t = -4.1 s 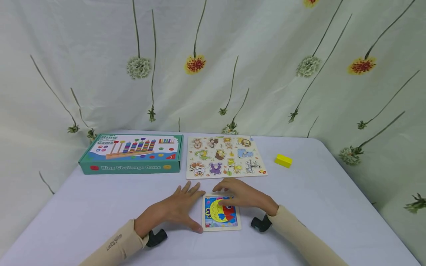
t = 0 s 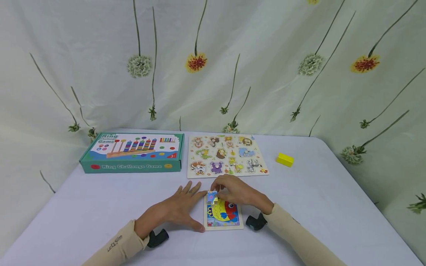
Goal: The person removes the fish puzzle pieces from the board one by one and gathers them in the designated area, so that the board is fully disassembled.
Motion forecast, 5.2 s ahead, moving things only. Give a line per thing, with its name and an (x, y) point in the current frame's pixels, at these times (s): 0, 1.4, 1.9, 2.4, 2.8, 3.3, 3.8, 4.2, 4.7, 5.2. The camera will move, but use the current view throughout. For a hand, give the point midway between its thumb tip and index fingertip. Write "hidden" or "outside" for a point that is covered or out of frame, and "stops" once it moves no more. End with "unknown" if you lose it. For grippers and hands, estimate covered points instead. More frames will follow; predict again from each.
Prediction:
blue corner puzzle piece with yellow patch: (212, 197) (255, 198) stops
right hand: (206, 193) (248, 195) (249, 190) (232, 189) (215, 197) (212, 201) stops

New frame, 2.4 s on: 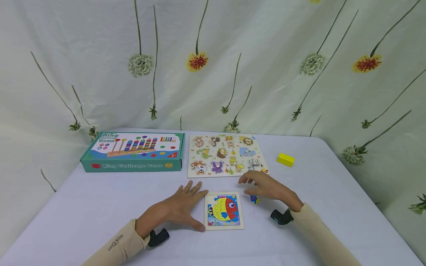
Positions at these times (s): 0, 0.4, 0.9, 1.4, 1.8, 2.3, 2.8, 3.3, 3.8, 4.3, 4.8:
right hand: (233, 188) (215, 196) (212, 201) (213, 202) (212, 202) (213, 202) (214, 199) (216, 199) stops

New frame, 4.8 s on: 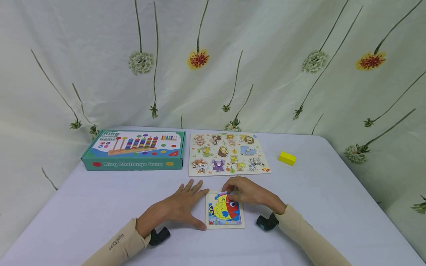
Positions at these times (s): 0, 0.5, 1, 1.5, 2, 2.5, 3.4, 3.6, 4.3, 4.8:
yellow, red and blue edge puzzle piece: (222, 197) (223, 195) (239, 190) (259, 194) (271, 196) (272, 196) hidden hidden hidden hidden
right hand: (217, 195) (218, 193) (235, 190) (253, 192) (266, 193) (267, 194) (234, 189) (226, 193) (223, 199) (224, 200)

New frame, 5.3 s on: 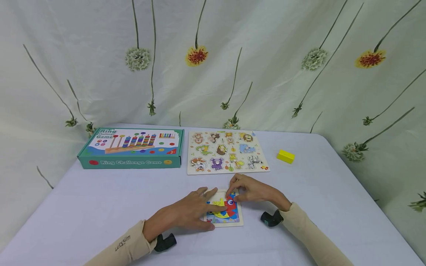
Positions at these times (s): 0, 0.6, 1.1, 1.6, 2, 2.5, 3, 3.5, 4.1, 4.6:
blue and red corner puzzle piece: (232, 197) (232, 197) (232, 197) (232, 197) (232, 196) (231, 195) (236, 191) (258, 188) (283, 192) (284, 194)
right hand: (222, 199) (222, 199) (222, 200) (222, 201) (222, 200) (221, 197) (226, 191) (250, 188) (275, 191) (276, 191)

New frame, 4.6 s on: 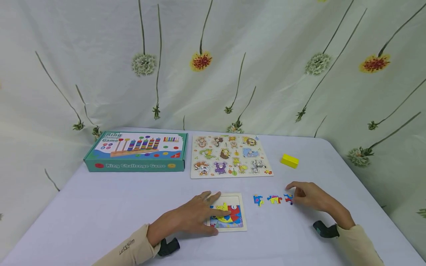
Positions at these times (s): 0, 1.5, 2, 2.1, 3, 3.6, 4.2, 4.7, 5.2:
right hand: (280, 195) (221, 202) (214, 208) (214, 209) stops

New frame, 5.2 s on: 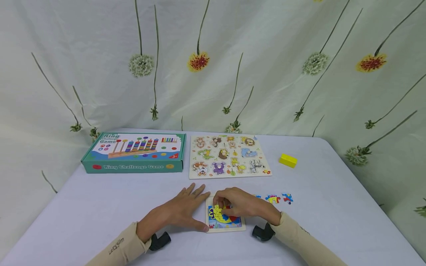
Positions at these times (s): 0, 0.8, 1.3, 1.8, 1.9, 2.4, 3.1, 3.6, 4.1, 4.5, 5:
yellow and blue fish-tail puzzle piece: (215, 211) (222, 208) (240, 205) (257, 210) (259, 210) (262, 211) (260, 212) stops
right hand: (209, 209) (217, 205) (234, 204) (251, 208) (253, 208) (256, 210) (255, 208) (234, 201) (218, 204) stops

